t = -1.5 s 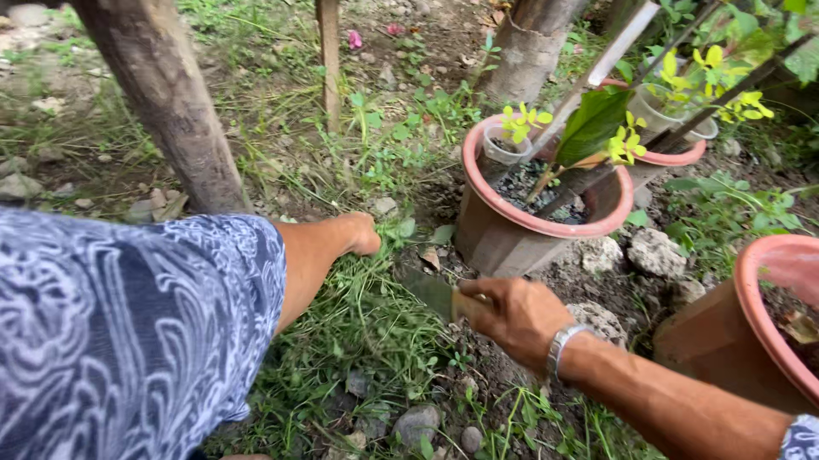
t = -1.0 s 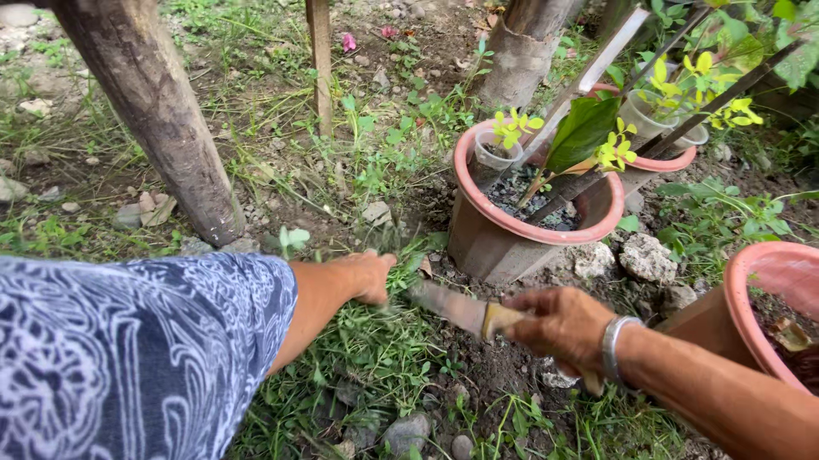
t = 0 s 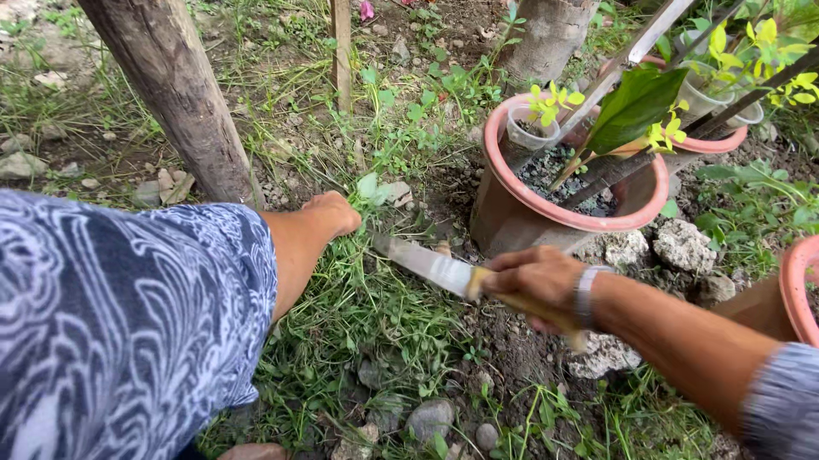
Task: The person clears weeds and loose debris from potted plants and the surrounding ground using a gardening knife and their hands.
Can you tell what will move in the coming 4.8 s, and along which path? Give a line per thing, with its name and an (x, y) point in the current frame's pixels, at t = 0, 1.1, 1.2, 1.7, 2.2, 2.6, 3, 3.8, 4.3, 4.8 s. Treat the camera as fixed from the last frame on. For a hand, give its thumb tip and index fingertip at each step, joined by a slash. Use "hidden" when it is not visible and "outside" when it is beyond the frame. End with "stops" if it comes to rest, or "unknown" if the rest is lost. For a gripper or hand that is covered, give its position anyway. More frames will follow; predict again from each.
gardening knife with yellowish handle: (467, 280) (488, 273) (471, 271) (530, 310) (587, 296) (569, 336) (588, 325) (619, 319) (577, 344) (619, 323)
bunch of green weeds: (362, 294) (365, 291) (367, 290) (378, 309) (389, 299) (413, 326) (412, 323) (409, 320) (426, 339) (419, 317)
left hand: (357, 224)/(342, 218) (361, 210)/(357, 198) (374, 225)/(373, 213) (394, 251)/(391, 236) (392, 229)/(386, 228) (439, 310)/(455, 262) (428, 281)/(425, 274) (429, 271)/(427, 265) (451, 315)/(469, 281) (455, 273)/(460, 266)
right hand: (494, 279)/(482, 278) (501, 276)/(504, 266) (487, 278)/(482, 265) (552, 310)/(542, 305) (619, 295)/(602, 292) (591, 344)/(580, 335) (619, 327)/(600, 305) (662, 319)/(633, 307) (604, 351)/(591, 346) (648, 326)/(624, 312)

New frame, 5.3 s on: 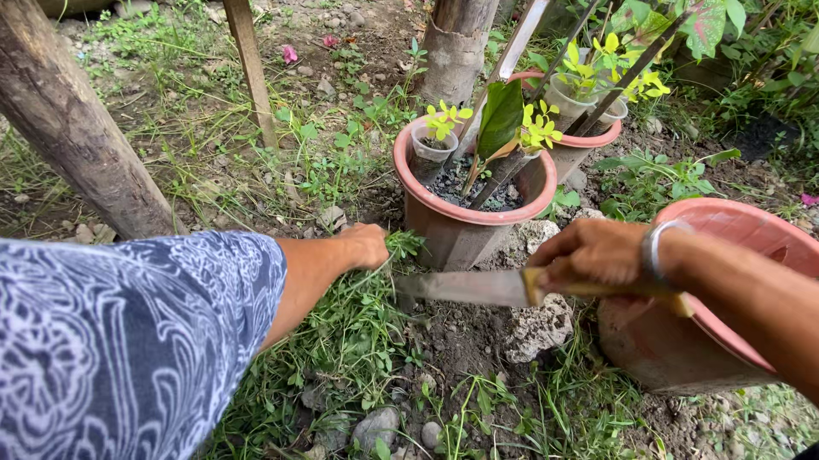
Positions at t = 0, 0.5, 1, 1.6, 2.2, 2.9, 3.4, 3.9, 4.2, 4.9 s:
gardening knife with yellowish handle: (522, 287) (491, 318) (493, 311) (511, 269) (511, 281) (517, 270) (498, 298) (480, 290) (490, 289) (465, 308)
bunch of green weeds: (354, 317) (355, 326) (355, 324) (340, 313) (345, 335) (339, 320) (356, 340) (341, 332) (346, 330) (367, 313)
left hand: (378, 251)/(384, 242) (394, 276)/(405, 261) (393, 265)/(409, 251) (365, 240)/(367, 224) (355, 314)/(356, 294) (361, 272)/(356, 258) (387, 310)/(401, 269) (354, 288)/(349, 280) (372, 276)/(370, 264) (399, 242)/(396, 237)
right hand: (553, 280)/(535, 273) (503, 312)/(495, 303) (493, 306)/(486, 295) (555, 256)/(544, 257) (548, 268)/(539, 262) (551, 264)/(546, 259) (521, 295)/(522, 279) (494, 294)/(498, 285) (517, 288)/(520, 289) (494, 318)/(486, 318)

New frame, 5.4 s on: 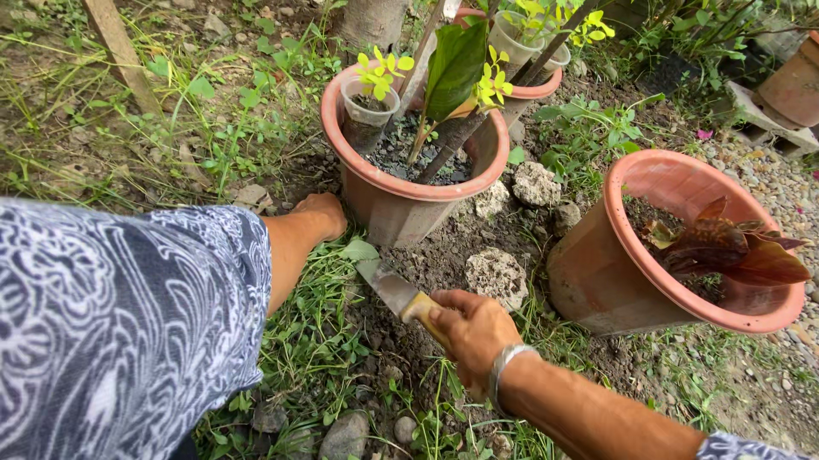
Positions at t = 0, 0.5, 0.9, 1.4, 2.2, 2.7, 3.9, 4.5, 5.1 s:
gardening knife with yellowish handle: (411, 302) (412, 288) (397, 288) (419, 294) (420, 289) (393, 289) (358, 275) (391, 274) (403, 261)
bunch of green weeds: (310, 310) (310, 310) (310, 310) (310, 310) (282, 325) (266, 321) (267, 333) (271, 348) (273, 322)
left hand: (328, 223)/(323, 217) (327, 223)/(324, 214) (326, 216)/(323, 209) (309, 235)/(302, 228) (289, 260)/(297, 230) (288, 243)/(282, 213) (283, 237)/(289, 200) (306, 288)/(293, 228) (279, 232)/(288, 202)
right hand: (434, 310)/(432, 301) (435, 300)/(434, 292) (409, 293)/(416, 275) (434, 301)/(442, 283) (443, 292)/(445, 273) (415, 289)/(416, 268) (371, 280)/(372, 256) (410, 282)/(409, 258) (419, 261)/(415, 248)

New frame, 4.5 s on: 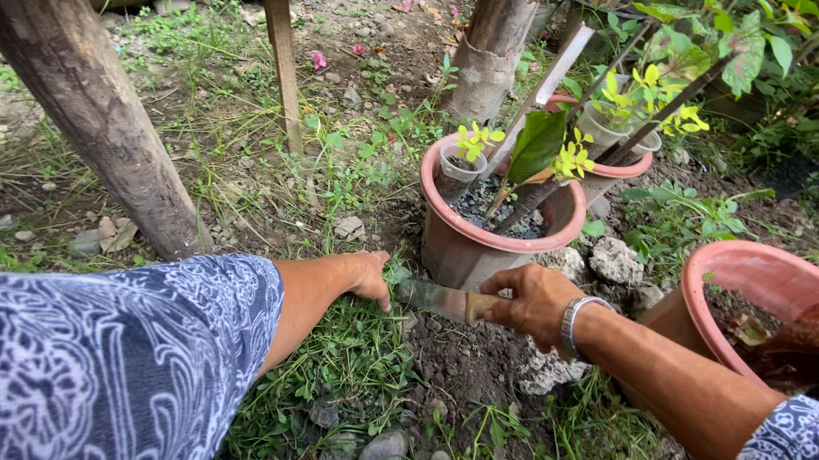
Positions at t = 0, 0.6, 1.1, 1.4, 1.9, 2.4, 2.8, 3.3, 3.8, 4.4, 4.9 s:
gardening knife with yellowish handle: (466, 305) (479, 294) (441, 303) (450, 300) (426, 295) (434, 304) (434, 294) (415, 302) (428, 298) (492, 280) (510, 342)
bunch of green weeds: (348, 350) (353, 329) (342, 346) (348, 344) (345, 335) (350, 331) (340, 330) (342, 328) (340, 328) (334, 319) (350, 376)
left hand: (386, 305)/(385, 254) (375, 254)/(386, 232) (362, 305)/(366, 252) (362, 281)/(369, 263) (361, 249)/(366, 233) (362, 251)/(365, 224) (350, 253)/(361, 229) (346, 254)/(350, 228) (345, 286)/(336, 239) (345, 248)/(338, 235) (394, 366)/(419, 312)
right hand: (482, 315)/(484, 296) (494, 296)/(491, 287) (458, 308)/(456, 285) (462, 302)/(471, 292) (441, 298)/(442, 280) (447, 307)/(454, 290) (451, 293)/(455, 281) (429, 309)/(429, 290) (445, 303)/(453, 288) (513, 278)/(524, 271) (529, 350)/(532, 330)

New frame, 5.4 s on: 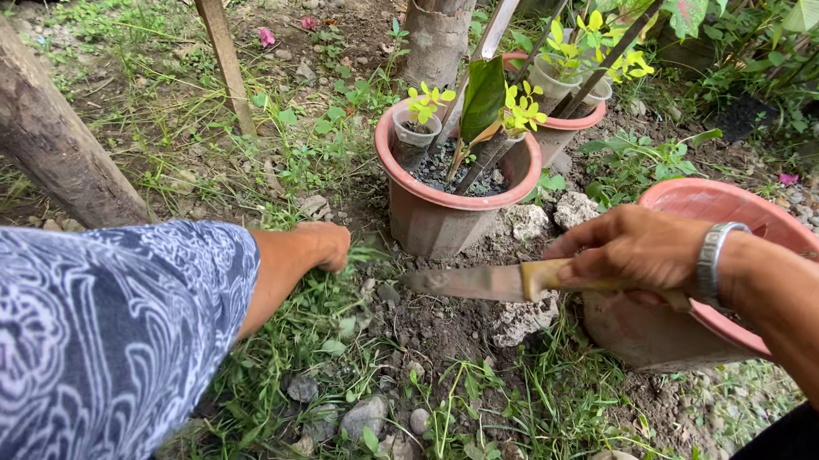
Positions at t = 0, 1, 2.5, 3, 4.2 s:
gardening knife with yellowish handle: (521, 282) (496, 306) (538, 303) (511, 304) (530, 299)
bunch of green weeds: (305, 326) (330, 337) (335, 331) (347, 330) (344, 335)
left hand: (334, 267)/(327, 255) (376, 309)/(376, 288) (388, 275)/(397, 263) (411, 276)/(414, 269) (427, 270)/(433, 258)
right hand: (566, 276)/(556, 264) (525, 307)/(514, 297) (577, 292)/(558, 294) (522, 305)/(521, 285) (556, 295)/(548, 285)

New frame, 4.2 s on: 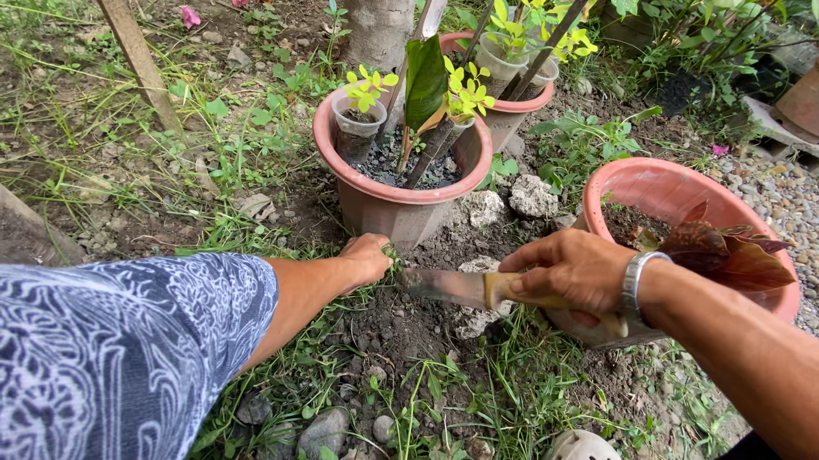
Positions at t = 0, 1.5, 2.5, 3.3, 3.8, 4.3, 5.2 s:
gardening knife with yellowish handle: (485, 290) (446, 283) (431, 293) (384, 285) (388, 276) (374, 260) (359, 293)
bunch of green weeds: (294, 358) (294, 358) (265, 343) (247, 336) (253, 327) (248, 320) (262, 317)
left hand: (383, 264)/(390, 250) (357, 238)/(361, 219) (317, 275)/(304, 250) (289, 261)/(296, 248) (286, 243)/(296, 242) (278, 222)/(275, 197) (305, 214)/(296, 193)
right hand: (510, 285)/(503, 273) (462, 287)/(460, 270) (442, 297)/(443, 279) (394, 284)/(390, 272) (396, 276)/(393, 264) (376, 253)/(381, 261) (357, 295)/(368, 279)

